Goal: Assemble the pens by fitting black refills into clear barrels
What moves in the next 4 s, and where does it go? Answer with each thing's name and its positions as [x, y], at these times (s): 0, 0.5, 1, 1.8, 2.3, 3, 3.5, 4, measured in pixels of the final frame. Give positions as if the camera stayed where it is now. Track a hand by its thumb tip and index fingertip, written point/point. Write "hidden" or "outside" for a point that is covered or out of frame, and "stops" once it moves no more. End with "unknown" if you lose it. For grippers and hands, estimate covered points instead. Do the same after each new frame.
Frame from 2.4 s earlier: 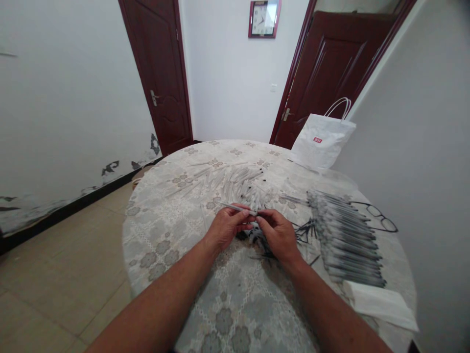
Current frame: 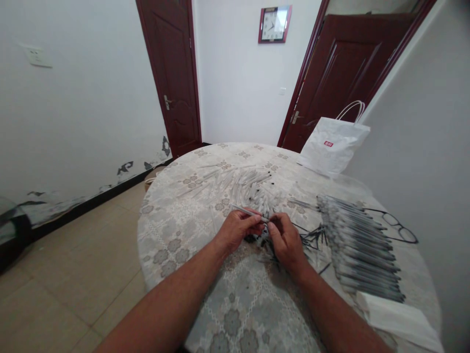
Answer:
clear pen with black refill: [251, 214] [253, 215] [253, 214] [271, 207] [274, 205] [265, 208] [263, 207] [251, 213]
left hand: [261, 218]/[261, 216] [262, 218]/[261, 217] [262, 218]/[262, 216] [263, 247]/[258, 242] [257, 228]/[254, 228] [244, 202]/[243, 201] [245, 203]/[247, 199] [237, 197]/[239, 199]
right hand: [271, 224]/[270, 224] [272, 223]/[271, 232] [272, 223]/[271, 233] [289, 216]/[286, 213] [295, 213]/[289, 209] [289, 214]/[284, 213] [282, 216]/[279, 214] [264, 229]/[258, 222]

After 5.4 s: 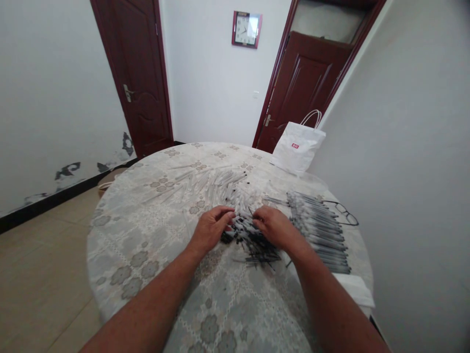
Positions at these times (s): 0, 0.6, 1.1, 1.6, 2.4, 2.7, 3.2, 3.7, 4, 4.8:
clear pen with black refill: [251, 217] [269, 201] [270, 201] [272, 199] hidden hidden hidden hidden hidden hidden
left hand: [234, 215]/[235, 213] [230, 214]/[232, 214] [229, 214]/[232, 215] [229, 214]/[231, 213] [223, 212]/[225, 210] [222, 211]/[225, 210] [202, 200]/[204, 198] [195, 204]/[196, 202] [210, 218]/[210, 215] [226, 199]/[224, 195]
right hand: [255, 221]/[254, 220] [275, 204]/[273, 204] [276, 203]/[275, 203] [279, 205]/[276, 205] [259, 262]/[263, 257] [255, 264]/[257, 258] [250, 242]/[252, 244] [258, 231]/[256, 224] [263, 226]/[274, 203] [268, 225]/[276, 208]

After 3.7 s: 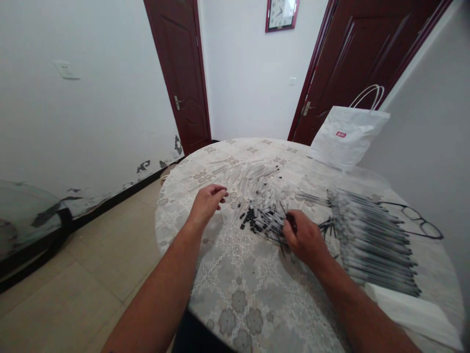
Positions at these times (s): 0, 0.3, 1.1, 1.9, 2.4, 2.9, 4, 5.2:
clear pen barrel: hidden hidden hidden [255, 189] [246, 191] [253, 204] [249, 203] [264, 217]
black pen refill: [285, 213] [287, 214] [294, 218] [290, 216] [290, 219] [290, 219] [281, 206] [265, 219]
left hand: [227, 192]/[228, 191] [240, 206]/[241, 204] [256, 190]/[254, 186] [252, 196]/[251, 195] [244, 195]/[244, 197] [255, 204]/[251, 203] [255, 204]/[250, 202] [267, 218]/[265, 216]
right hand: [287, 223]/[285, 216] [293, 219]/[306, 196] [298, 218]/[308, 202] [298, 218]/[306, 202] [296, 219]/[304, 203] [299, 216]/[305, 202] [307, 209]/[304, 207] [276, 232]/[275, 228]

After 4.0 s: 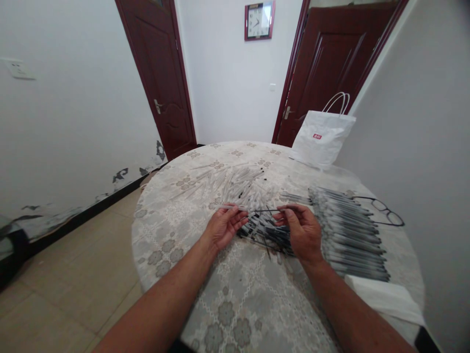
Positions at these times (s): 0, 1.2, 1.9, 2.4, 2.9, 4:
clear pen barrel: [234, 209] [249, 222] [223, 205] [221, 204] [221, 205] [228, 206]
black pen refill: [264, 210] [250, 224] [225, 205] [222, 205] [223, 206] [230, 207]
left hand: [239, 209]/[235, 207] [251, 223]/[249, 221] [228, 202]/[226, 207] [226, 200]/[224, 205] [226, 201]/[224, 204] [234, 204]/[231, 206]
right hand: [289, 211]/[286, 209] [261, 237]/[260, 232] [259, 232]/[256, 231] [241, 236]/[239, 236] [239, 239]/[237, 237] [252, 215]/[253, 212]

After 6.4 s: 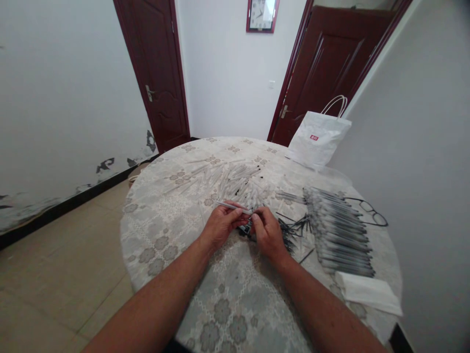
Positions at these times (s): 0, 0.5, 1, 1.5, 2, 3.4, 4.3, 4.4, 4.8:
clear pen barrel: [235, 208] [235, 209] [235, 211] [239, 208] [241, 207] [249, 202] [243, 208] stops
black pen refill: [236, 208] [237, 210] [236, 211] [239, 208] [241, 207] [249, 202] [243, 208] stops
small black end plug: hidden hidden hidden hidden hidden hidden [236, 217] [238, 216] [229, 206]
left hand: [244, 210]/[241, 209] [244, 211]/[241, 209] [243, 211]/[241, 210] [236, 204]/[236, 205] [235, 203]/[236, 204] [241, 230]/[242, 227] [238, 222]/[238, 218] [240, 219]/[239, 216] [230, 206]/[231, 205]
right hand: [255, 216]/[253, 219] [255, 217]/[254, 219] [256, 218]/[254, 221] [261, 213]/[255, 227] [258, 215]/[255, 213] [261, 218]/[259, 211] [255, 221]/[251, 215] stops

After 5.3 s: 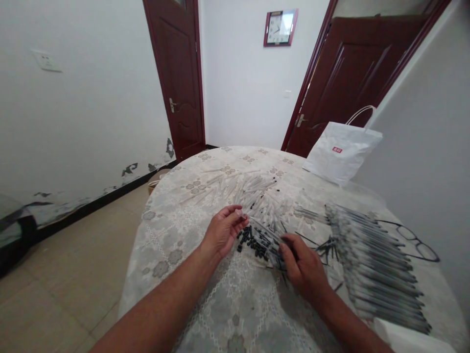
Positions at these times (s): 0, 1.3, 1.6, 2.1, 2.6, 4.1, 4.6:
clear pen barrel: [263, 227] [263, 236] [261, 236] [274, 239] [308, 211] hidden hidden
black pen refill: [263, 227] [263, 236] [261, 236] [274, 239] [308, 211] hidden hidden
small black end plug: [243, 213] [248, 222] [246, 221] hidden hidden hidden hidden
left hand: [242, 213]/[241, 209] [249, 221]/[251, 218] [246, 219]/[248, 216] [263, 239]/[266, 231] [257, 233]/[259, 229] [214, 212]/[214, 210] [239, 232]/[242, 227]
right hand: [283, 248]/[280, 241] [277, 252]/[276, 251] [276, 248]/[274, 252] [282, 250]/[278, 248] [314, 217]/[311, 218] [288, 241]/[286, 238] [279, 255]/[274, 249]

